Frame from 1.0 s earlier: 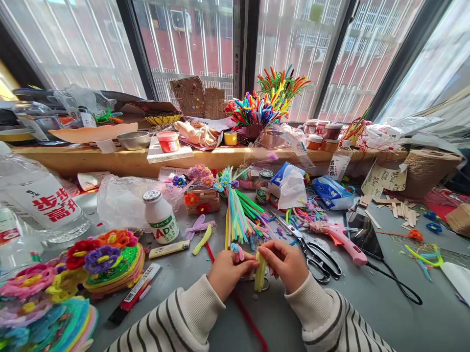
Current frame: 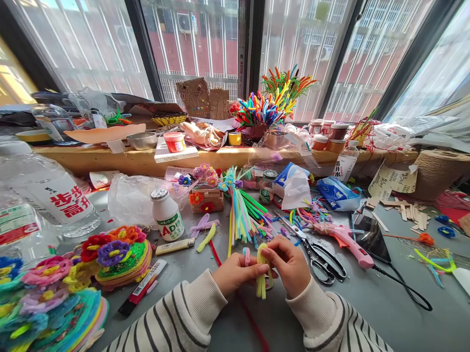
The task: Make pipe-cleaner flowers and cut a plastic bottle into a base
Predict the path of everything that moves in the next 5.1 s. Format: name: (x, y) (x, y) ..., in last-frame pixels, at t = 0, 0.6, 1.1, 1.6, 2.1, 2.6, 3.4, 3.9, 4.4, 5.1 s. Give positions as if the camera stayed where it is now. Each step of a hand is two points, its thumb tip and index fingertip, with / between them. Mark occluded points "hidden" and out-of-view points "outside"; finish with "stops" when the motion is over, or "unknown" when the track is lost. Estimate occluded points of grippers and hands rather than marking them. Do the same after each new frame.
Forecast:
yellow pipe-cleaner petal: (261, 270) (248, 247) (249, 244) (250, 240) (254, 239) (259, 240) (258, 241) (262, 246) (270, 269) (264, 262)
left hand: (268, 269)/(274, 275) (255, 244)/(256, 244) (252, 240)/(260, 241) (254, 246)/(250, 243) (254, 246)/(256, 246) (260, 249)/(257, 263) (258, 252)/(256, 242) (256, 248)/(254, 252) (261, 267)/(256, 261) (260, 263)/(251, 267)
right hand: (263, 249)/(265, 257) (252, 267)/(260, 268) (254, 265)/(256, 277) (260, 256)/(261, 250) (259, 261)/(254, 259) (259, 259)/(253, 259) (260, 261)/(253, 259) (257, 263)/(251, 262) (257, 266)/(257, 264) (268, 247)/(260, 253)

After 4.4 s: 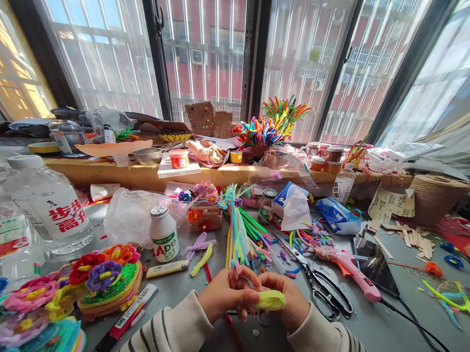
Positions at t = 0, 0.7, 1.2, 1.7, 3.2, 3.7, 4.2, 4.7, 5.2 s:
yellow pipe-cleaner petal: (270, 300) (264, 291) (253, 285) (259, 281) (259, 288) (257, 286) (262, 276) (269, 288) (269, 283)
left hand: (261, 297)/(256, 290) (259, 291)/(250, 296) (259, 283)/(250, 287) (260, 284)/(260, 282) (260, 288)/(252, 293) (254, 289)/(256, 287) (259, 286)/(255, 288) (263, 307)/(264, 313) (258, 295)/(253, 304)
right hand: (256, 295)/(257, 292) (268, 273)/(259, 280) (258, 284)/(257, 299) (260, 278)/(259, 295) (260, 278)/(257, 291) (261, 279)/(257, 292) (278, 264)/(266, 265) (264, 295)/(263, 297) (261, 279)/(270, 294)

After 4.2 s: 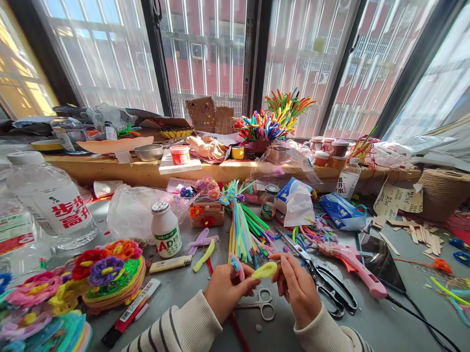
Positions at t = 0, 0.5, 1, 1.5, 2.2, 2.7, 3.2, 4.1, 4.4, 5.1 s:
yellow pipe-cleaner petal: (264, 272) (272, 284) (271, 279) (268, 274) (270, 277) (263, 294) (265, 290) (264, 279) (263, 276) (269, 285)
left hand: (261, 281)/(257, 284) (266, 303)/(266, 308) (260, 291)/(256, 300) (262, 289)/(261, 306) (270, 293)/(266, 318) (271, 303)/(271, 318) (273, 300)/(268, 312) (267, 281)/(263, 302) (261, 278)/(261, 285) (267, 291)/(260, 296)
right hand: (280, 260)/(268, 261) (267, 291)/(265, 293) (263, 274)/(272, 289) (263, 283)/(257, 270) (267, 275)/(266, 284) (265, 277)/(269, 301) (267, 276)/(276, 301) (272, 274)/(271, 291) (277, 271)/(265, 265) (272, 270)/(273, 294)

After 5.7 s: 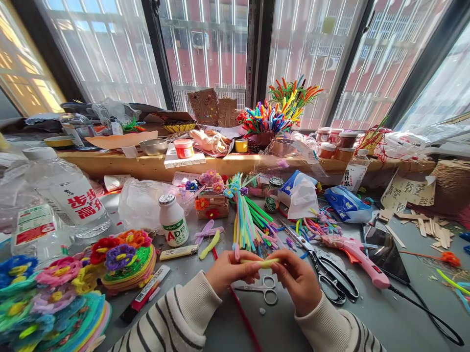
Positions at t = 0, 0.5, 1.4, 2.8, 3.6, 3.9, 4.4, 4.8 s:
yellow pipe-cleaner petal: (264, 263) (265, 261) (211, 219) (208, 239) stops
red pipe cleaner: (241, 310) (241, 310) (241, 310) (233, 283) (252, 283) (258, 288) (263, 281) (278, 246)
left hand: (260, 265)/(262, 265) (256, 261)/(258, 255) (205, 227)/(202, 233) (212, 245)/(210, 250) (224, 250)/(228, 253) (255, 288)/(254, 285) (245, 271)/(247, 273) (231, 244)/(230, 250)
right hand: (273, 264)/(267, 264) (274, 259)/(270, 260) (270, 261)/(265, 259) (240, 332)/(240, 307) (281, 294)/(268, 285) (276, 294)/(265, 288) (274, 283)/(277, 288) (291, 253)/(290, 260)

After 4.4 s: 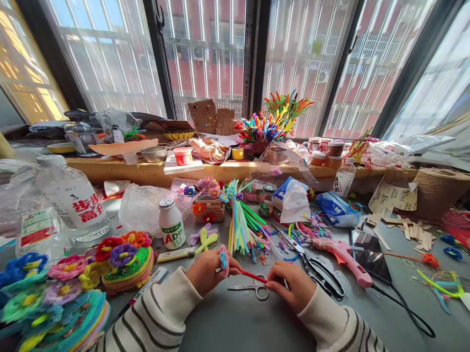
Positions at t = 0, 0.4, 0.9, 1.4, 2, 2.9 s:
red pipe cleaner: (254, 277) (267, 245) (274, 250) (260, 257) (257, 270) (214, 251)
left hand: (238, 270)/(240, 273) (226, 244)/(225, 251) (237, 263)/(234, 255) (254, 285)/(251, 292) (255, 286)/(245, 297) (216, 255)/(203, 264)
right hand: (266, 282)/(269, 288) (281, 254)/(281, 261) (273, 259)/(272, 266) (246, 270)/(248, 275) (267, 251)/(266, 254) (291, 237)/(288, 237)

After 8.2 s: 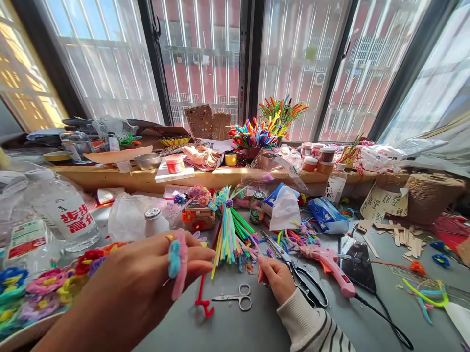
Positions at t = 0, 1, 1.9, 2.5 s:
small clear plastic bottle with white label: (336, 185) (333, 180) (332, 189) (313, 180)
left hand: (193, 274)/(202, 265) (213, 242)/(214, 236) (219, 250)/(220, 243) (219, 250)/(221, 241)
right hand: (260, 258)/(260, 283) (327, 187)/(329, 179) (336, 173)/(338, 166) (325, 143)/(335, 143)

